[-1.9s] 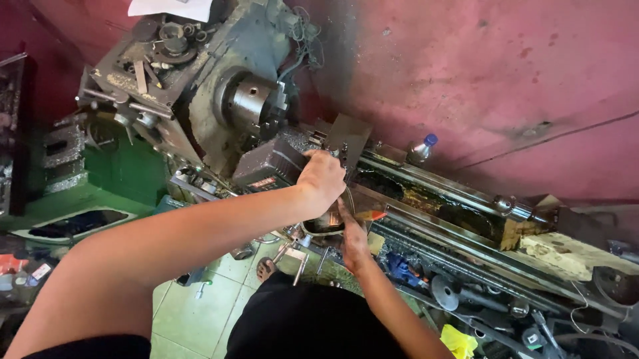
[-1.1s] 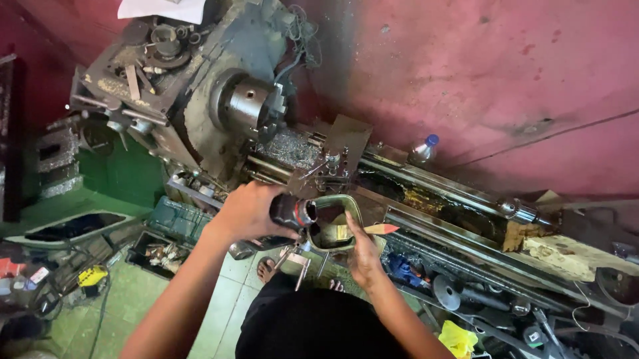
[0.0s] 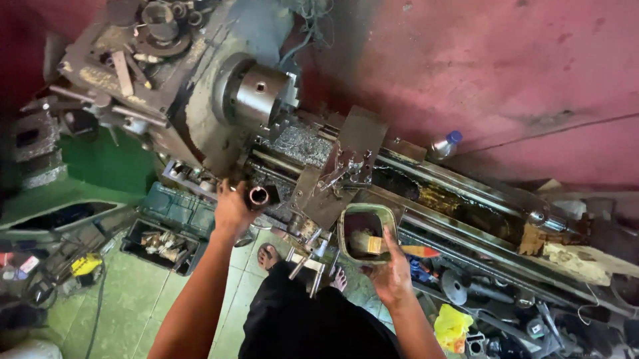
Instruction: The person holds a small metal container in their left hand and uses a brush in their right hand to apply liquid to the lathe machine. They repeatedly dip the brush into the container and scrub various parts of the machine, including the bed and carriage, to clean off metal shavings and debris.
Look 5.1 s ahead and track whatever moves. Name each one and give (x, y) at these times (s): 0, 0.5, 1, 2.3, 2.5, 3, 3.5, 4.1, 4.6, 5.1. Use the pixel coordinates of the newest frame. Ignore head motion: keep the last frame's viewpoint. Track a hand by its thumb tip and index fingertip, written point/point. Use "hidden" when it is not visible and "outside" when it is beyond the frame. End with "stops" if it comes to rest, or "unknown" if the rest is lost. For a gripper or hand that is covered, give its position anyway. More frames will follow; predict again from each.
dark plastic oil bottle: (254, 198) (271, 195) (260, 199) stops
small square metal container: (366, 233) (373, 241) (364, 241) (333, 243) (328, 238) (332, 235) (295, 237) (261, 222) (269, 221) (272, 224)
paintbrush with red-tipped handle: (392, 247) (397, 255) (389, 252) (361, 245) (359, 239) (359, 232) (378, 222) (343, 221) (342, 222) (359, 221)
left hand: (269, 210)/(242, 183) (269, 207)/(262, 181) (254, 224)/(244, 186) (342, 281)/(318, 214) (332, 282)/(313, 210) (332, 271)/(314, 206) (309, 271)/(276, 211) (264, 258)/(242, 195) (273, 254)/(247, 196) (278, 256)/(248, 201)
right hand: (390, 233)/(380, 226) (398, 269)/(386, 239) (392, 267)/(377, 236) (345, 233)/(348, 230) (346, 229)/(355, 228) (355, 232)/(359, 234) (399, 220)/(394, 227) (352, 221)/(356, 229) (343, 216)/(348, 222) (365, 219)/(369, 227)

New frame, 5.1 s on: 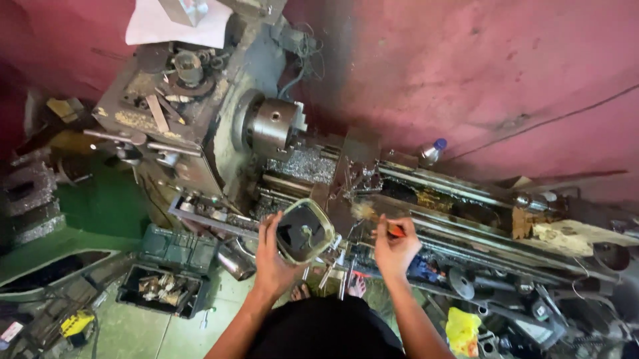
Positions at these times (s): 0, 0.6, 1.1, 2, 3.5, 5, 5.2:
small square metal container: (304, 231) (298, 243) (302, 240) (312, 237) (308, 240) (313, 233) (316, 239)
paintbrush with red-tipped handle: (379, 220) (384, 218) (386, 211) (374, 208) (364, 218) (373, 213) (365, 224)
left hand: (310, 262)/(281, 211) (314, 273)/(277, 222) (319, 270)/(283, 220) (322, 269)/(290, 215) (323, 267)/(287, 220) (333, 262)/(288, 218) (331, 261)/(290, 225)
right hand: (384, 218)/(389, 225) (393, 216)/(397, 218) (395, 208)/(399, 208) (375, 216)/(372, 212) (367, 225)/(370, 238) (372, 227)/(382, 229) (373, 241)/(371, 237)

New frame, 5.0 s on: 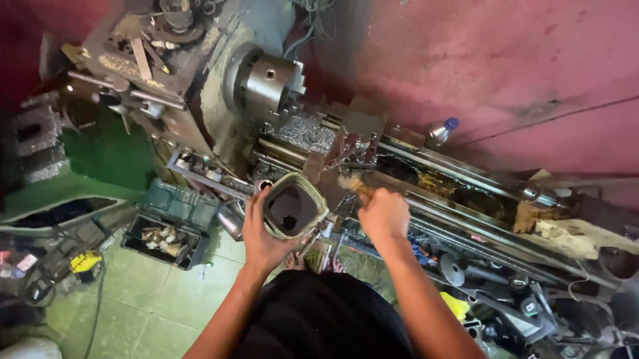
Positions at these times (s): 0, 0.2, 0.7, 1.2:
small square metal container: (294, 205) (296, 212) (304, 222) (301, 225)
paintbrush with red-tipped handle: (363, 191) (353, 202) (353, 194) (344, 207)
left hand: (311, 237)/(269, 187) (310, 236)/(270, 195) (323, 247)/(278, 207) (320, 250)/(274, 212)
right hand: (360, 206)/(371, 208) (359, 220)/(358, 216) (353, 206)/(359, 213) (346, 226)/(356, 229)

